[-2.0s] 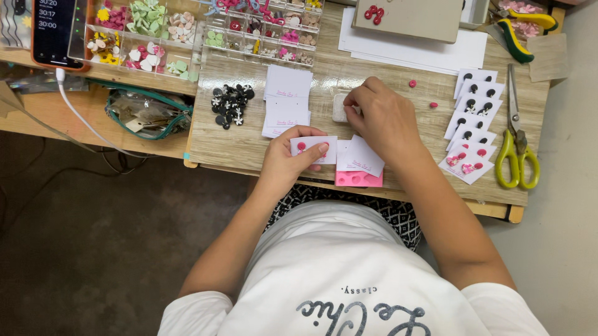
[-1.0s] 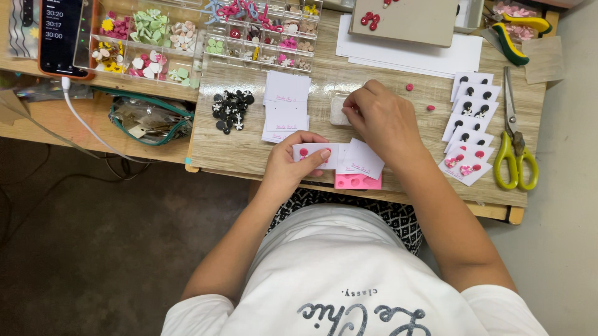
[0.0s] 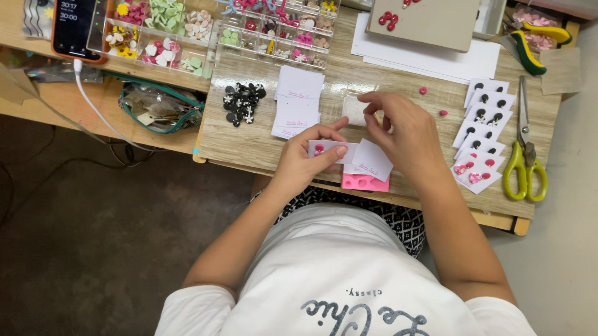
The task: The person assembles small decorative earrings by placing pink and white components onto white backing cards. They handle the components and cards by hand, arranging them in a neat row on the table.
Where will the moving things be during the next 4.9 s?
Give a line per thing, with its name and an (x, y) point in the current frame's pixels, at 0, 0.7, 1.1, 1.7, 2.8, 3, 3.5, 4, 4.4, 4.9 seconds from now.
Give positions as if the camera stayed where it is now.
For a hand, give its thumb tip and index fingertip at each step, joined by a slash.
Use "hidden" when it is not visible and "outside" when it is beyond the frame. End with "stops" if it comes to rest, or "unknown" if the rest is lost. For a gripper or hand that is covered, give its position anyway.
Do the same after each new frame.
white card with pink earrings: (332, 152) (342, 152) (341, 152) (340, 151) (351, 162) (351, 162) (352, 162) (350, 161) (354, 154) (375, 164)
left hand: (348, 150)/(347, 140) (361, 151)/(359, 140) (361, 150)/(358, 141) (361, 150)/(358, 140) (367, 166)/(364, 156) (366, 166)/(363, 156) (361, 165)/(357, 156) (360, 162)/(352, 154) (366, 157)/(354, 150) (368, 171)/(359, 152)
right hand: (369, 115)/(362, 101) (366, 115)/(361, 109) (367, 117)/(368, 116) (367, 118)/(368, 119) (373, 149)/(372, 149) (371, 152)/(370, 150) (369, 155)/(367, 155) (366, 156)/(363, 156) (394, 161)/(378, 141) (393, 168)/(398, 168)

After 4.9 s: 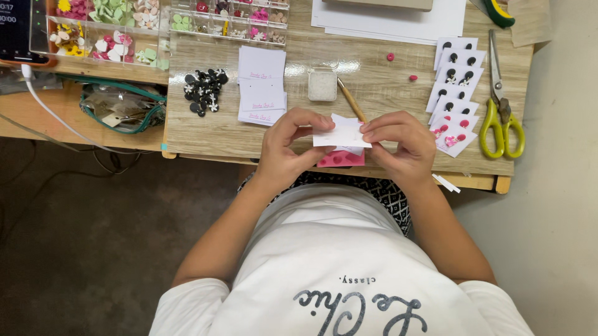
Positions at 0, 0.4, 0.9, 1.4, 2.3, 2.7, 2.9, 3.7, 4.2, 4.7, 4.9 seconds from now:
white card with pink earrings: (341, 138) (344, 140) (350, 135) (434, 144) (450, 142) (450, 141) hidden hidden hidden hidden hidden
small round pink stud: (390, 57) (390, 57) (390, 57) (390, 57) (390, 57) (390, 57) (390, 57) (267, 56) (165, 56) (73, 40) hidden
small round pink stud: (413, 77) (413, 77) (413, 77) (413, 77) (413, 77) (413, 77) (413, 77) (301, 55) (205, 35) (90, 41) hidden
left hand: (334, 146)/(323, 127) (333, 144)/(326, 134) (340, 140)/(331, 132) (400, 151)/(399, 149) (427, 153)/(425, 153) (358, 153)/(360, 124) (363, 134)/(365, 107) (381, 71)/(381, 74) (161, 54)/(156, 49) (65, 49)/(59, 35) (68, 49)/(55, 29)
right hand: (360, 140)/(366, 139) (359, 142)/(364, 139) (365, 137)/(368, 134) (453, 149)/(455, 139) (455, 151)/(484, 132) (439, 149)/(451, 138) (419, 116)/(422, 110) (400, 70)/(401, 66) (208, 40)/(208, 34) (97, 49)/(100, 44) (91, 49)/(91, 39)

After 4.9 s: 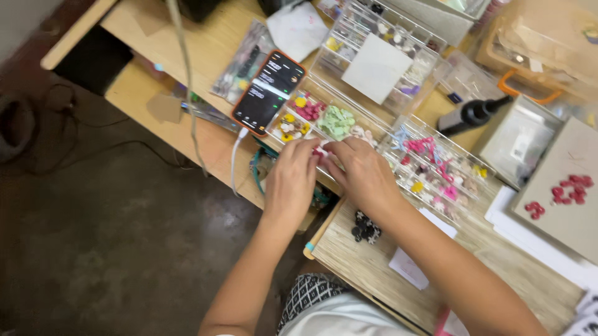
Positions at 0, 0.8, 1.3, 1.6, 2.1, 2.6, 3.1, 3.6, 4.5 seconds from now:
white backing card with pink lettering: (411, 264) (411, 264) (419, 260) (465, 254) (488, 236) (494, 244) (540, 277) (563, 302) (560, 313)
red earring with pearl drop: (558, 193) (558, 193) (558, 193) (558, 193) (561, 193) (584, 232) (591, 278) outside hidden
left hand: (316, 159)/(318, 144) (413, 259)/(409, 237) (432, 264)/(428, 255) (483, 247)/(476, 245) (506, 231)/(499, 223) (515, 244)/(507, 233) (554, 279)/(558, 263) (573, 306)/(583, 292) (576, 321)/(588, 306)
right hand: (327, 162)/(329, 153) (438, 278)/(435, 272) (436, 286)/(432, 282) (558, 282)/(553, 278) (578, 204)/(579, 201) outside (597, 307)/outside outside outside

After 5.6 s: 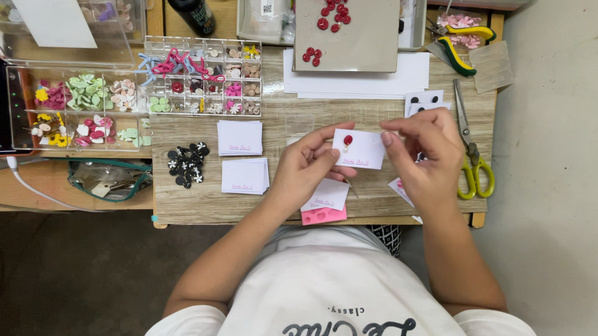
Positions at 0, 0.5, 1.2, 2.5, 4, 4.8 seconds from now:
white backing card with pink lettering: (359, 149) (351, 151) (295, 161) (249, 150) (271, 157) (302, 181)
red earring with pearl drop: (348, 141) (339, 143) (277, 156) (225, 149) (247, 153) (279, 178)
left hand: (337, 153)/(348, 124) (331, 146)/(343, 128) (281, 158)/(285, 145) (221, 148)/(232, 142) (254, 154)/(254, 147) (290, 178)/(289, 168)
right hand: (385, 131)/(387, 123) (371, 140)/(368, 129) (311, 146)/(307, 138) (303, 149)/(307, 148) (303, 154)/(305, 152) (301, 162)/(304, 159)

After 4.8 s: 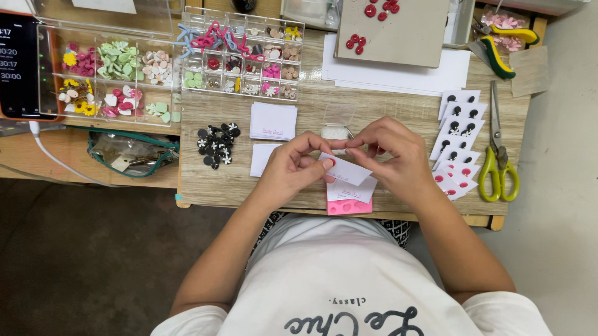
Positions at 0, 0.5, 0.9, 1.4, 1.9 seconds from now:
white backing card with pink lettering: (344, 169) (350, 174) (360, 189) (361, 192) (358, 195)
red earring with pearl drop: (330, 162) (335, 167) (343, 183) stops
left hand: (331, 165)/(330, 155) (336, 167)/(336, 159) (340, 178)/(340, 170) (343, 184)/(345, 176) (346, 185)/(348, 178)
right hand: (346, 149)/(350, 146) (352, 152)/(357, 152) (350, 171)/(350, 170) (354, 177)/(352, 176) (356, 179)/(354, 178)

